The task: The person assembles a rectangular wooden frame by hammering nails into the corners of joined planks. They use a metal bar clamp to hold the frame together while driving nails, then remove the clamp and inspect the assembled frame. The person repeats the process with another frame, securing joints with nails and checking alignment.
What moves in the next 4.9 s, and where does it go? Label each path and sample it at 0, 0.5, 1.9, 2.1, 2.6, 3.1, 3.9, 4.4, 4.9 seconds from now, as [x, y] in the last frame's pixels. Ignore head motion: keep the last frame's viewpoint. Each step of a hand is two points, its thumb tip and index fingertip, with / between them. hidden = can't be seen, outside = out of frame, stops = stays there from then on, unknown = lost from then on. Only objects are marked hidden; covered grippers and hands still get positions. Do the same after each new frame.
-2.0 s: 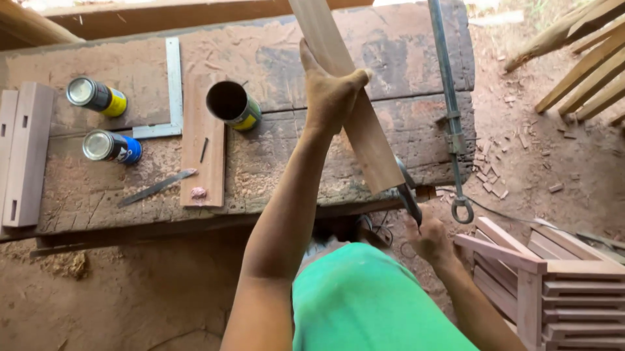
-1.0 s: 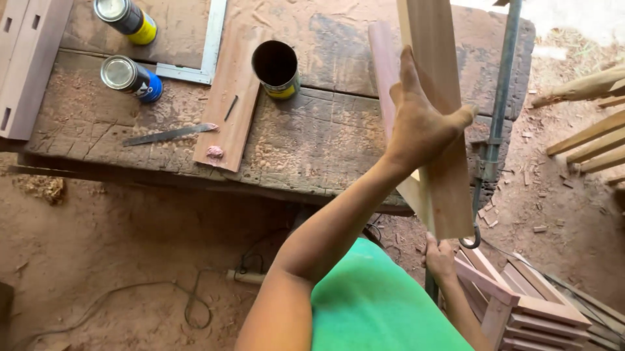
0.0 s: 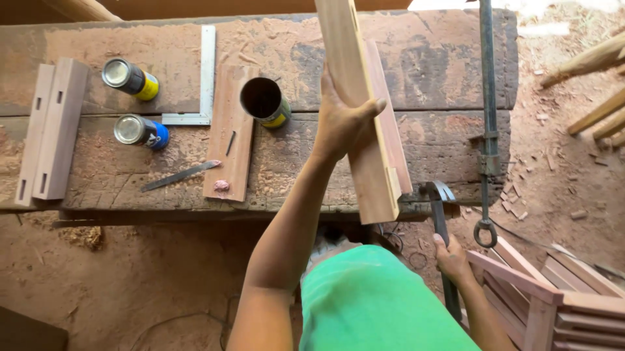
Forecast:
U-shaped wooden frame: [375, 161] [360, 195] [381, 176] [381, 177] [383, 178] [385, 175] [376, 176] [371, 174] [374, 167]
claw hammer: [441, 232] [458, 223] [364, 213] [364, 211] [363, 208] [373, 209] [438, 228] [428, 210] [445, 232]
left hand: [385, 105]/[333, 53] [321, 135]/[294, 107] [316, 151]/[309, 139] [315, 151]/[308, 140] [312, 151]/[308, 142] [313, 147]/[309, 138] [390, 166]/[389, 150] [387, 163]/[384, 149] [395, 186]/[390, 144]
right hand: [438, 238]/[437, 246] [455, 233]/[447, 237] [366, 229]/[376, 232] [364, 227]/[370, 228] [364, 224]/[371, 226] [367, 226]/[374, 230] [435, 233]/[427, 248] [426, 215]/[424, 230] [443, 247]/[436, 259]

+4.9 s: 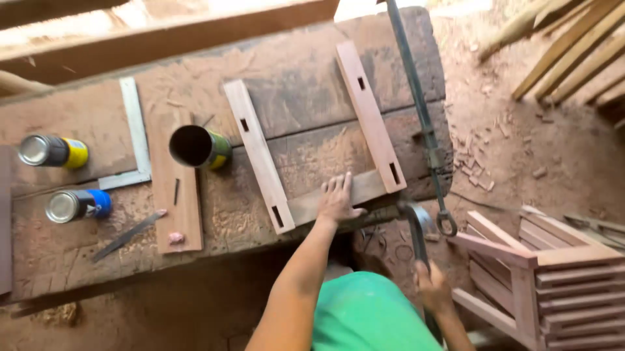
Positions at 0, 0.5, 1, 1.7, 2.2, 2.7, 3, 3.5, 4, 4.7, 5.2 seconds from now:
U-shaped wooden frame: [337, 197] [370, 183] [303, 207] [310, 205] [281, 176] [278, 161] [282, 156] [271, 159] [248, 159] [316, 163] [323, 175]
claw hammer: [420, 249] [425, 239] [403, 178] [405, 189] [403, 186] [405, 188] [406, 190] [406, 190] [406, 190] [407, 191] [429, 212]
left hand: [362, 211]/[346, 172] [399, 213]/[380, 165] [311, 211]/[297, 162] [313, 187]/[287, 136] [267, 142]/[243, 93] [258, 118]/[240, 63] [260, 111]/[243, 56] [249, 110]/[229, 70] [204, 124]/[182, 97] [301, 168]/[292, 168] [310, 180]/[304, 185]
right hand: [421, 266]/[418, 279] [424, 257]/[423, 265] [404, 202]/[414, 189] [405, 210]/[411, 192] [404, 204]/[412, 185] [403, 206]/[413, 186] [367, 221]/[376, 182] [317, 268]/[316, 227] [335, 212]/[297, 228] [412, 169]/[406, 163] [434, 255]/[444, 241]

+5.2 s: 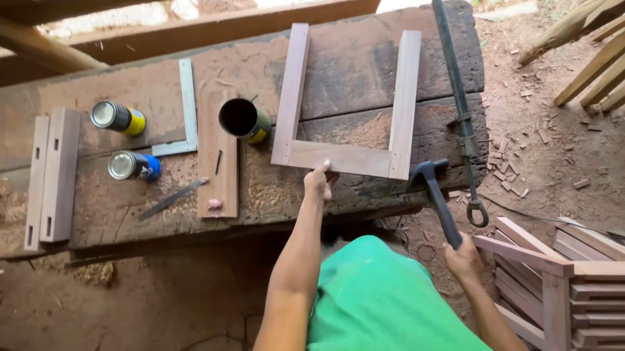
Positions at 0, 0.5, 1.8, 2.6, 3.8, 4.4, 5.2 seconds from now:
U-shaped wooden frame: [341, 158] [335, 161] [333, 158] [333, 164] [350, 82] [356, 79] [357, 72]
claw hammer: [442, 208] [435, 215] [407, 204] [443, 217] [454, 230] [459, 223] [459, 218]
left hand: [327, 160]/[322, 167] [358, 170]/[343, 141] [358, 167]/[344, 142] [328, 166]/[319, 178] [346, 90]/[334, 82] [350, 86]/[330, 77] [352, 76]/[336, 70]
right hand: [442, 245]/[454, 234] [420, 212]/[420, 222] [400, 214]/[410, 214] [436, 214]/[432, 222] [456, 226]/[448, 226] [459, 222]/[452, 220] [459, 215]/[449, 214]

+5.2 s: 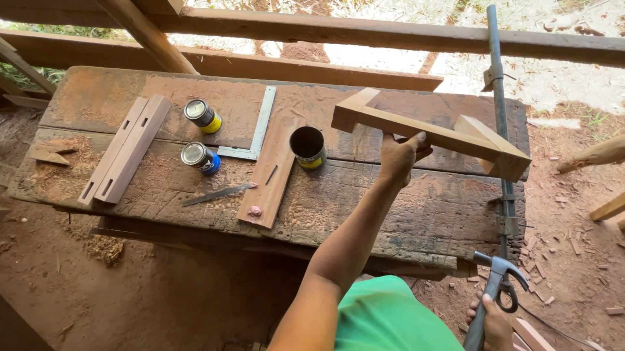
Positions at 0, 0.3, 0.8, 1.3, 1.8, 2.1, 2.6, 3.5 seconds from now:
U-shaped wooden frame: [425, 134] [425, 133] [418, 132] [370, 215] [372, 222] [372, 222] [375, 226] [365, 248]
claw hammer: [486, 300] [487, 299] [483, 300] [476, 304] [477, 306] [477, 304] [484, 296] [474, 218]
left hand: [420, 136]/[405, 127] [421, 136]/[406, 127] [410, 136]/[398, 129] [362, 212]/[359, 215] [357, 236]/[352, 233] [349, 233]/[350, 233] [335, 217]/[342, 225] [335, 241]/[344, 244]
right hand: [488, 296]/[478, 293] [490, 296]/[479, 293] [485, 295]/[477, 292] [480, 298]/[470, 300] [480, 299]/[473, 301] [471, 296]/[469, 299] [474, 299]/[483, 295] [459, 233]/[475, 219]

